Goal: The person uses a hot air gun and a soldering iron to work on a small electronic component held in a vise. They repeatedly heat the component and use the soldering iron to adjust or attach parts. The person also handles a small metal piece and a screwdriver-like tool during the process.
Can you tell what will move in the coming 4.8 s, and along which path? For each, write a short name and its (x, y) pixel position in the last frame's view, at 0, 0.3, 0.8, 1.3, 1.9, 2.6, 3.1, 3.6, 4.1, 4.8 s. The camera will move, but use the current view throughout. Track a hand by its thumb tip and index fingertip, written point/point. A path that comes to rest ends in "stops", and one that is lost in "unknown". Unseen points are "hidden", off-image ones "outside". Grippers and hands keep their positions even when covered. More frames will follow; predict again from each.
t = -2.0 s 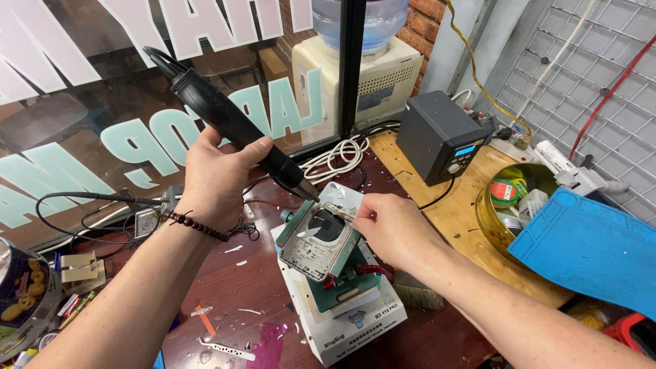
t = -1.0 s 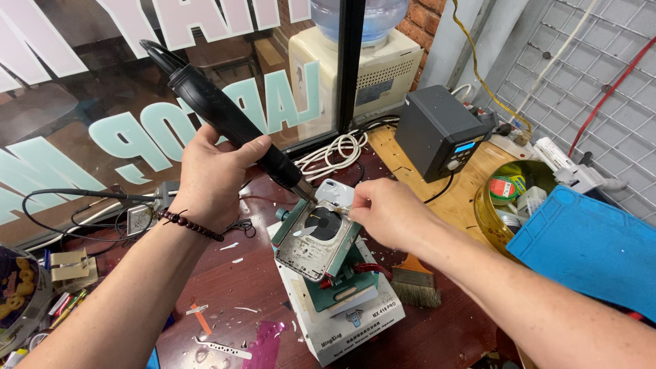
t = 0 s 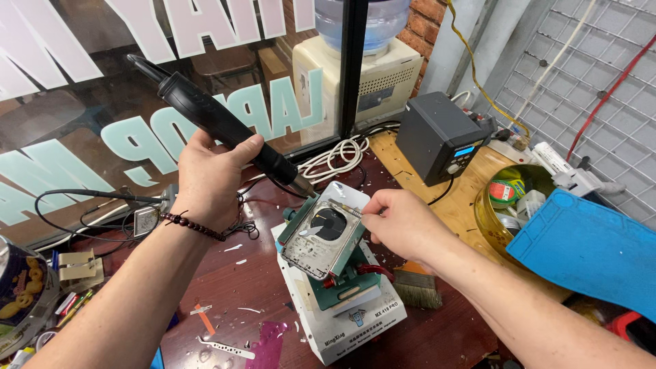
black hot air gun: (231, 131) (239, 128) (242, 131) (244, 129) (259, 136) (204, 174) (193, 185) (193, 186) (198, 183) (201, 180)
thin metal craft knife: (359, 212) (352, 218) (349, 218) (353, 214) (388, 209) (392, 223) (361, 169) (321, 175) (327, 174) (330, 182)
left hand: (257, 139)/(245, 133) (266, 140)/(254, 130) (270, 143)/(257, 132) (272, 140)/(259, 130) (278, 140)/(272, 137) (223, 178)/(215, 169) (211, 191)/(202, 181) (214, 190)/(206, 179) (219, 188)/(209, 177) (222, 184)/(212, 175)
right hand: (363, 220)/(363, 222) (359, 223)/(362, 222) (356, 221)/(359, 222) (356, 222)/(359, 225) (394, 215)/(400, 220) (380, 239)/(392, 255) (355, 182)/(359, 186) (322, 184)/(329, 182) (326, 187)/(330, 184) (329, 195)/(329, 191)

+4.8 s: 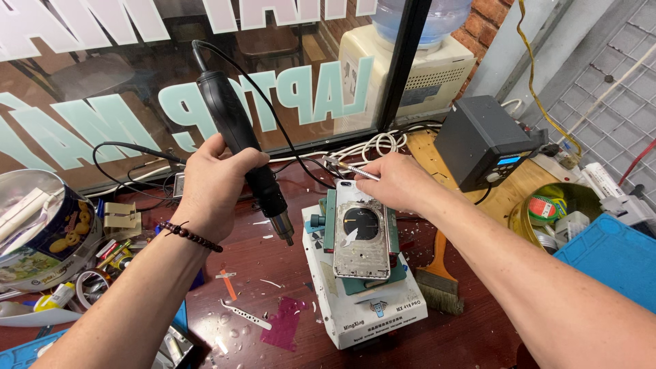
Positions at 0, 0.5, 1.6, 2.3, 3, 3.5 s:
black hot air gun: (244, 152) (241, 152) (241, 157) (305, 130) stops
thin metal craft knife: (363, 173) (364, 178) (412, 215) (400, 233) (394, 230) (402, 217)
left hand: (263, 159)/(254, 149) (259, 158)/(252, 148) (268, 163)/(254, 152) (325, 135)/(314, 133) (325, 132)/(315, 129) (322, 131)/(309, 127)
right hand: (360, 186)/(360, 182) (360, 190)/(359, 185) (394, 236)/(408, 248) (406, 241)/(402, 224) (397, 233)/(392, 220) (403, 223)/(398, 213)

